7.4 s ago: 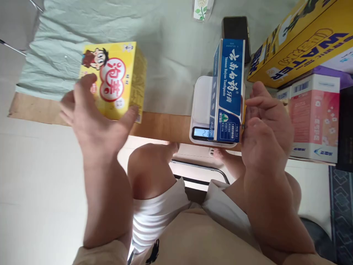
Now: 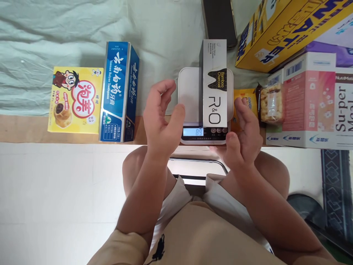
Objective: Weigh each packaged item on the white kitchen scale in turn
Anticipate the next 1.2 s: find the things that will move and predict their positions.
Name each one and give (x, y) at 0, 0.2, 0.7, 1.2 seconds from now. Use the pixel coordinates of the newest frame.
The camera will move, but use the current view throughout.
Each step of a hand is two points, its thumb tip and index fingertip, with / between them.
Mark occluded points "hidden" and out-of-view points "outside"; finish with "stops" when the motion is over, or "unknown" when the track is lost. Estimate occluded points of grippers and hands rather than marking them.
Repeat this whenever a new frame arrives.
left hand: (183, 108)/(177, 84) (184, 104)/(179, 84) (203, 110)/(197, 95) (204, 106)/(207, 91)
right hand: (228, 136)/(240, 103) (226, 135)/(238, 103) (224, 135)/(237, 103) (211, 126)/(214, 98)

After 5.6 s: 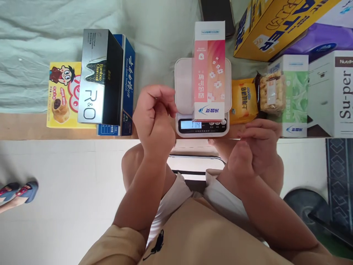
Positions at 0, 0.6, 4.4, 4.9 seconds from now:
pink toothpaste box: (210, 71) (210, 72) (139, 91) (139, 91)
left hand: (171, 93)/(173, 101) (212, 119)/(203, 91) (295, 157)/(292, 129) (293, 154)/(286, 127)

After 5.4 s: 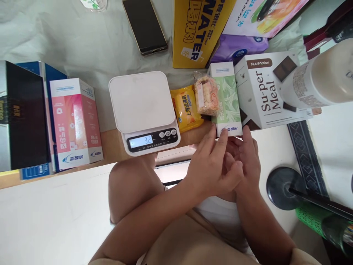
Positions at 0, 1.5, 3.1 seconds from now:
green toothpaste box: (226, 100) (113, 93) (90, 115)
left hand: (238, 163)/(227, 130) (113, 162)/(110, 121) (68, 140)/(55, 130)
right hand: (222, 153)/(242, 127) (158, 135)/(144, 116) unknown

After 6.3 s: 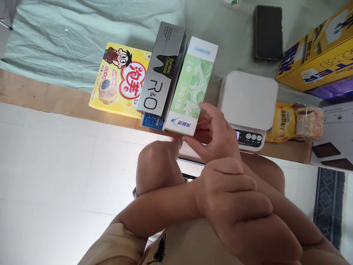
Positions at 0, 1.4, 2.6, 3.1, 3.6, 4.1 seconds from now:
yellow soap packet: (282, 122) (288, 117) (322, 92) (284, 99) (297, 98) (292, 98)
clear-wrapped pastry snack: (311, 122) (322, 116) (349, 117) stops
left hand: (331, 258)/(243, 234) (310, 174)/(282, 175) (307, 159)/(273, 164) (296, 143)/(257, 147) (284, 136)/(272, 108) (267, 131)/(270, 104)
right hand: (182, 140)/(195, 107) (267, 135)/(279, 117) (283, 115)/(289, 101) (275, 117)/(273, 103) (286, 122)/(283, 104) (280, 122)/(279, 105)

